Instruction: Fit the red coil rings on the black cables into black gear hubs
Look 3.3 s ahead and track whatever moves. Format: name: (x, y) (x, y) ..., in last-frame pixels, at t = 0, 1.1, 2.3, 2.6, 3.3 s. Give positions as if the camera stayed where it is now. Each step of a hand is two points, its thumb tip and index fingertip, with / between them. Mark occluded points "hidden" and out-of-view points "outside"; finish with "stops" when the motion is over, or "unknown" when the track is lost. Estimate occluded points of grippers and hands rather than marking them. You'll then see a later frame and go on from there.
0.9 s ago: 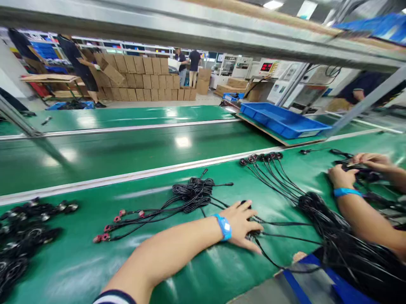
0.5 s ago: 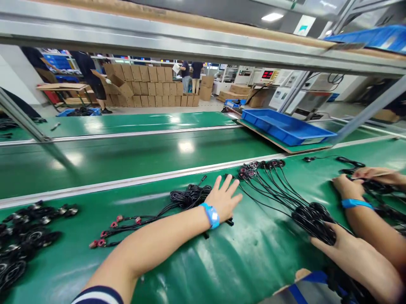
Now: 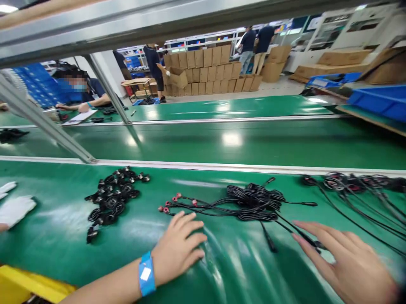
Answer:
black cable with red coil ring: (244, 214) (236, 210) (230, 230) (211, 236) (189, 222)
black cable with red coil ring: hidden (235, 202) (228, 219) (222, 226) (222, 226)
thin metal pick tool: hidden hidden (300, 227) (264, 230) (184, 235)
left hand: (202, 253)/(207, 240) (185, 196)/(186, 201) (169, 247)/(166, 234) (162, 267)/(162, 238) (164, 250)/(161, 244)
right hand: (286, 236)/(282, 220) (263, 207)/(270, 195) (254, 232)/(255, 217) (229, 239)/(229, 224) (161, 258)/(168, 240)

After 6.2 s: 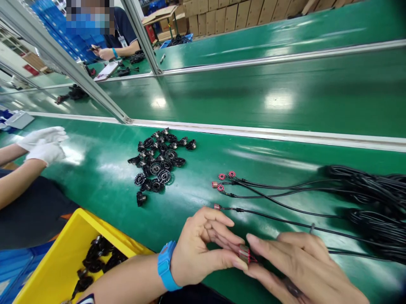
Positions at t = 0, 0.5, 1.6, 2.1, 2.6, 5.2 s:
black cable with red coil ring: (352, 253) (354, 259) hidden hidden (359, 262) (328, 241)
black gear hub: (141, 198) (141, 198) hidden (158, 207) (232, 242) (244, 248)
left hand: (249, 275)/(230, 224) (252, 272)/(225, 219) (154, 181)/(146, 169) (163, 216)/(159, 209) (255, 279)/(243, 225) (234, 253)/(246, 247)
right hand: (257, 256)/(250, 239) (265, 251)/(253, 247) unknown

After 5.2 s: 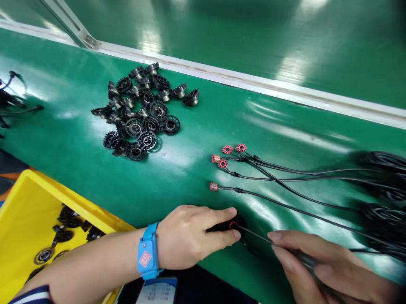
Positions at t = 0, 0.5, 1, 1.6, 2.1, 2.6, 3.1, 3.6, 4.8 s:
black cable with red coil ring: (362, 251) (357, 253) (382, 275) stops
black cable with red coil ring: (343, 228) (343, 228) (343, 228) (356, 239) (352, 239) (347, 239) (348, 241) (353, 244) (373, 249)
black gear hub: (232, 226) (238, 229) (220, 256) stops
thin metal pick tool: hidden (290, 254) (308, 241) (340, 238) (319, 257) (297, 276) (299, 280) (300, 274) (350, 239)
left hand: (225, 239)/(241, 235) (235, 245)/(236, 232) (217, 201)/(220, 182) (239, 242)/(230, 221) (243, 258)/(235, 229) (238, 250)/(236, 229) (239, 254)/(235, 227) (238, 246)/(235, 224) (159, 162)/(156, 149)

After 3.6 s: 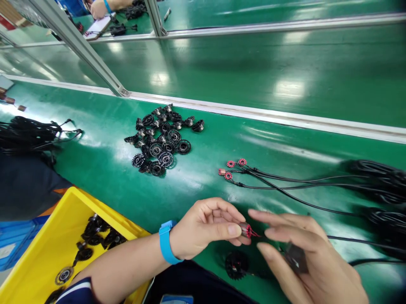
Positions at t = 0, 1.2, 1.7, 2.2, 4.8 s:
black cable with red coil ring: (352, 241) (383, 252) (378, 238) (372, 223) (354, 238)
black gear hub: (158, 169) (158, 169) (154, 169) (214, 194) (241, 227)
thin metal pick tool: (296, 255) (331, 226) (330, 238) (329, 251) (298, 244)
left hand: (245, 235)/(242, 222) (177, 176)/(174, 166) (167, 174)/(154, 159) (213, 201)/(218, 181) (245, 241)/(243, 232)
right hand: (260, 240)/(261, 230) outside/(385, 244) unknown

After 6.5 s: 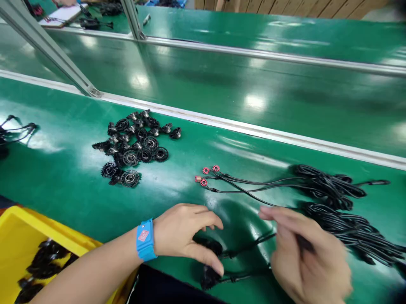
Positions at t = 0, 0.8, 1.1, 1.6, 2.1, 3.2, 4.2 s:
black cable with red coil ring: (279, 207) (299, 213) (291, 217) (291, 217) (296, 216) (304, 213) (284, 222)
black gear hub: (161, 155) (161, 155) (161, 155) (161, 155) (161, 155) (161, 155) (200, 217)
thin metal pick tool: (295, 236) (268, 240) (258, 241) (264, 240) hidden (291, 232) (265, 212)
left hand: (227, 272)/(222, 229) (206, 211)/(204, 194) (217, 237)/(211, 214) (218, 236)/(216, 232) (219, 243)/(216, 230) (176, 168)/(165, 144) (201, 210)/(207, 209)
right hand: (282, 230)/(273, 221) (227, 207)/(224, 206) (227, 229)/(227, 222) (232, 232)/(227, 220) (240, 232)/(234, 235) (268, 227)/(267, 226) (224, 224)/(211, 215)

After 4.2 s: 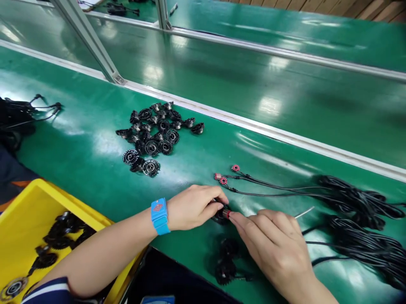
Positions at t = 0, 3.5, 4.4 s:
black cable with red coil ring: (311, 230) (306, 220) (304, 220)
black gear hub: (220, 213) (234, 217) (237, 215)
thin metal pick tool: (295, 217) (279, 239) (275, 243)
left hand: (220, 207)/(227, 206) (229, 225)/(228, 226) (238, 229)/(235, 218)
right hand: (244, 223)/(232, 213) (273, 248)/(270, 229) (254, 240)/(252, 242)

